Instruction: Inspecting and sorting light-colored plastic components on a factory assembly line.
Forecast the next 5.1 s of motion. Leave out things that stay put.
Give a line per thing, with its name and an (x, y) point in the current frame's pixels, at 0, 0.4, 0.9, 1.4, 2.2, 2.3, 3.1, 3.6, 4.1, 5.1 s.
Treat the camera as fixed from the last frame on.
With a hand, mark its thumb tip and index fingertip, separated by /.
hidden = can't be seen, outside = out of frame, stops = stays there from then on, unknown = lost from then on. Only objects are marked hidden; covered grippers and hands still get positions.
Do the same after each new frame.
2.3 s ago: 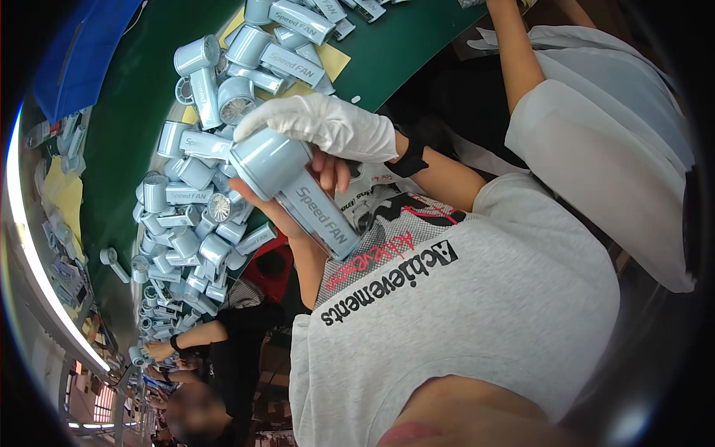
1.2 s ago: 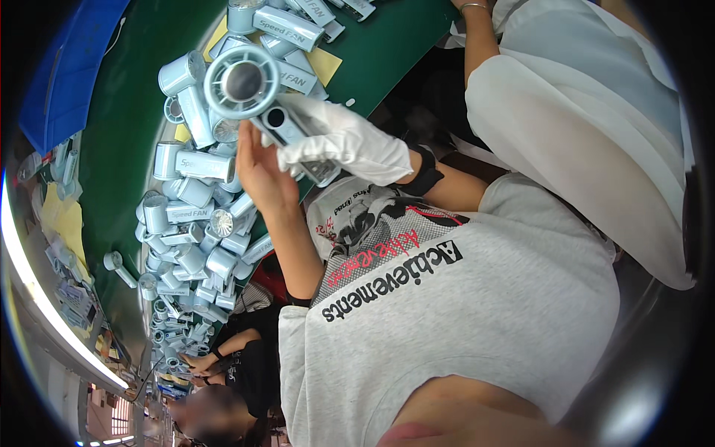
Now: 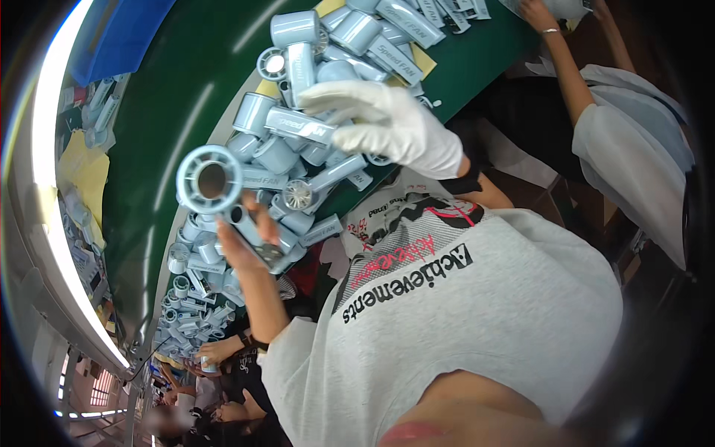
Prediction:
light blue handheld fan: (231, 207) (438, 173) (462, 177) (417, 173) (434, 111) (435, 100) hidden hidden hidden hidden
light blue handheld fan: (382, 154) (382, 154) (382, 154) (382, 154) (382, 154) (381, 151) (374, 135) (408, 164) (396, 124) (356, 123)
left hand: (209, 231)/(223, 186) (362, 187)/(394, 163) (406, 169)/(334, 149) (290, 149)/(321, 112) (321, 100)/(339, 66) (324, 105)/(332, 87) (330, 187)/(325, 187) (356, 158)/(387, 135) (406, 144)/(348, 117) (283, 120)/(302, 81)
right hand: (345, 138)/(323, 101) (372, 147)/(347, 132) (394, 138)/(365, 129) (405, 205)/(380, 201) (376, 121)/(338, 107) (394, 117)/(357, 91) (387, 128)/(377, 113) (392, 135)/(373, 108) (385, 146)/(362, 113) (373, 173)/(360, 122)

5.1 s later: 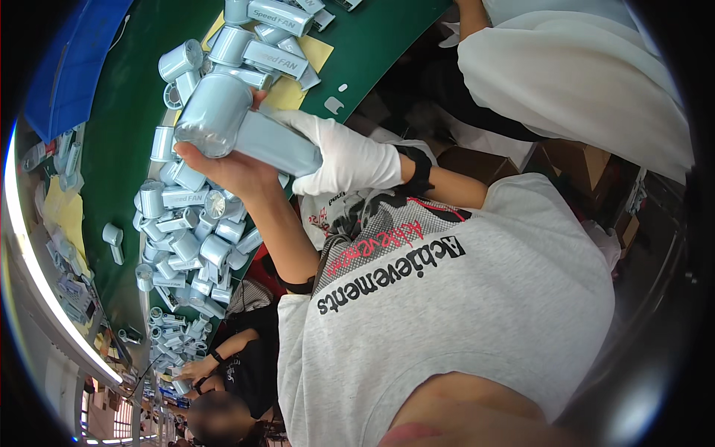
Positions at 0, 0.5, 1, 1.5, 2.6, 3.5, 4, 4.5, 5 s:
light blue handheld fan: (244, 129) (287, 104) hidden hidden hidden hidden hidden hidden hidden
light blue handheld fan: (114, 240) (114, 240) (115, 216) (62, 173) (270, 194) (257, 142) outside hidden hidden
light blue handheld fan: (223, 205) (223, 205) (223, 205) (223, 205) (223, 205) (223, 205) (246, 186) (265, 212) (257, 126)
left hand: (183, 141)/(206, 94) (148, 151)/(150, 131) (130, 222)/(107, 226) (99, 204)/(100, 159) (215, 206)/(246, 157) (207, 124)/(235, 75) (242, 172)/(262, 173) (268, 235)/(277, 205) (305, 159)/(250, 135)
right hand: (290, 175)/(266, 123) (333, 109)/(276, 120) outside (290, 29)/(275, 10) (260, 164)/(232, 158) (279, 127)/(258, 156) outside (303, 102)/(287, 75) (252, 166)/(226, 113)

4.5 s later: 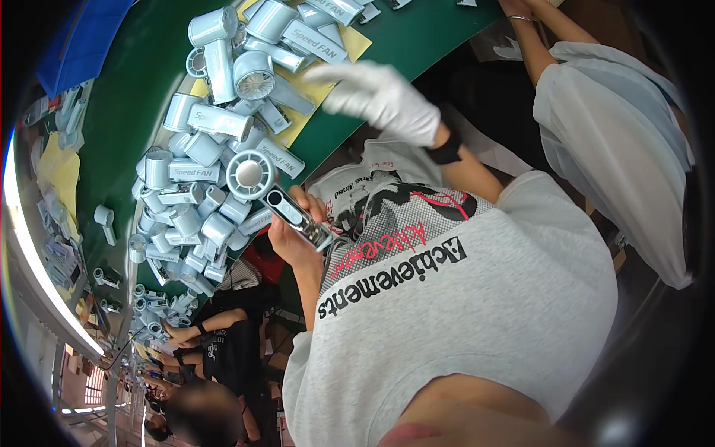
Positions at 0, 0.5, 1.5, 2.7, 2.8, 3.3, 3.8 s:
light blue handheld fan: (274, 197) (287, 112) (256, 115) hidden hidden hidden hidden
light blue handheld fan: (208, 118) (208, 118) (208, 118) (208, 118) (208, 118) (251, 165) (296, 119)
left hand: (277, 220)/(288, 192) (326, 152)/(274, 119) (174, 133)/(213, 74) (243, 192)/(250, 188) (252, 185)/(260, 184) (229, 179)/(244, 143) (340, 144)/(269, 119)
right hand: (335, 96)/(321, 66) (281, 152)/(260, 95) (297, 163)/(274, 116) (329, 45)/(330, 19) (245, 128)/(232, 97) (258, 147)/(245, 113) (284, 142)/(258, 98)

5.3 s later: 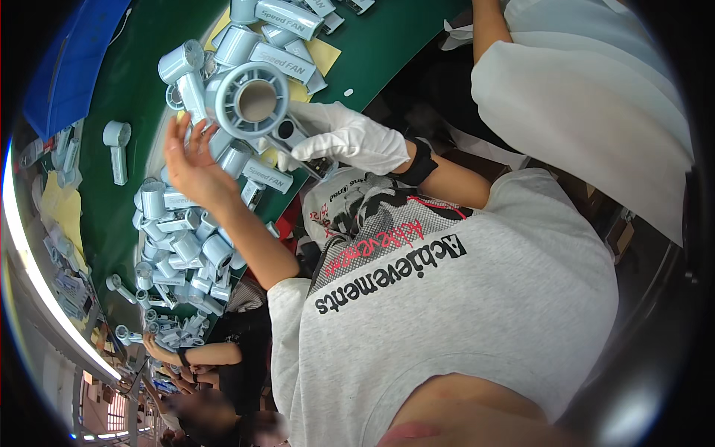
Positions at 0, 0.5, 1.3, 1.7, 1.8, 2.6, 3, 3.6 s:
light blue handheld fan: (279, 123) (382, 5) hidden hidden hidden hidden hidden hidden
light blue handheld fan: (117, 148) (117, 148) (286, 139) (281, 147) (269, 159) (227, 132) (274, 101) hidden
light blue handheld fan: (120, 287) (120, 287) (120, 287) (120, 287) (120, 287) (120, 287) (120, 287) (120, 251)
left hand: (170, 139)/(171, 116) (132, 158)/(115, 149) (253, 162)/(284, 125) (312, 147)/(234, 134) (299, 168)/(231, 137) (174, 148)/(216, 79) (158, 137)/(172, 112) (136, 247)/(114, 255)
right hand: (296, 144)/(267, 130) (405, 22)/(366, 9) (246, 83)/(227, 89) (260, 110)/(244, 102) (251, 120)/(233, 122) (275, 169)/(247, 128) (293, 127)/(271, 124) outside

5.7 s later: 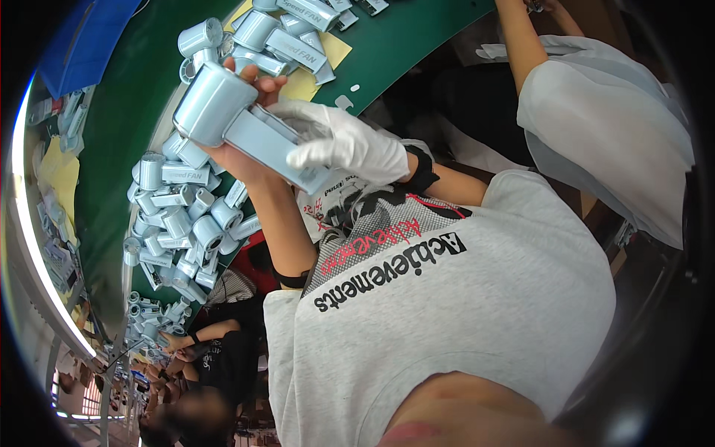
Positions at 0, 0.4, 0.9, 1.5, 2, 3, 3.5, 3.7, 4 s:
light blue handheld fan: (244, 125) (339, 56) hidden hidden hidden hidden hidden hidden hidden
light blue handheld fan: (232, 202) (232, 202) (244, 201) (286, 166) (258, 117) (263, 88) (436, 11) hidden hidden
light blue handheld fan: (202, 48) (202, 48) (202, 48) (202, 48) (202, 48) (202, 48) (202, 48) (200, 57) (164, 96)
left hand: (193, 119)/(231, 66) (234, 159)/(249, 156) (240, 188)/(246, 188) (313, 172)/(294, 145) (318, 141)/(240, 123) (218, 102)/(243, 55) (214, 97)/(192, 95) (218, 64)/(171, 60) (149, 110)/(160, 77)
right hand: (292, 156)/(267, 109) (357, 80)/(321, 84) outside (261, 122)/(249, 135) (265, 91)/(244, 106) (281, 119)/(257, 135) (411, 31)/(409, 22) (463, 2)/outside (400, 17)/outside

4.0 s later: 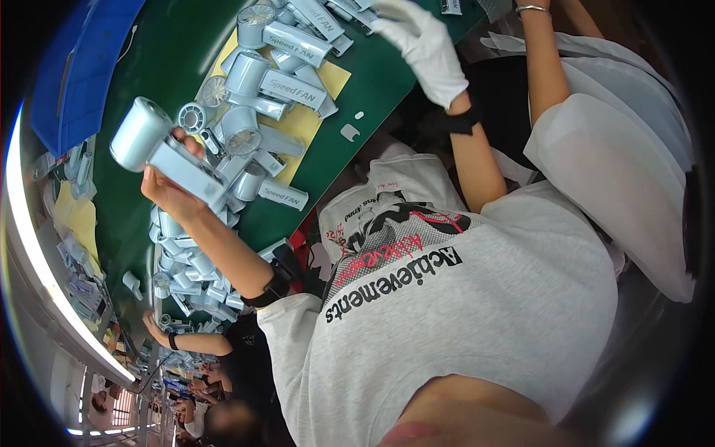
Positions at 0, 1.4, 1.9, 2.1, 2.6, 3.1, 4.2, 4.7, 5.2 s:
light blue handheld fan: (165, 153) (288, 175) (268, 154) (276, 169) (274, 153) (397, 47) hidden hidden hidden
light blue handheld fan: (245, 131) (245, 131) (245, 131) (245, 131) (245, 131) (245, 131) (269, 168) (297, 167) (282, 192)
left hand: (155, 162)/(158, 126) (221, 164)/(257, 121) (207, 168)/(232, 112) (229, 144)/(264, 93) (215, 138)/(227, 115) (262, 175)/(233, 182) (264, 179)/(282, 153) (312, 175)/(304, 151) (274, 202)/(274, 163)
right hand: (377, 29)/outside (306, 191)/(263, 152) (311, 191)/(284, 148) (302, 194)/(272, 179) (294, 164)/(267, 118) (385, 75)/(383, 36) (300, 152)/(297, 142) (260, 125)/(241, 123) (267, 162)/(250, 172)

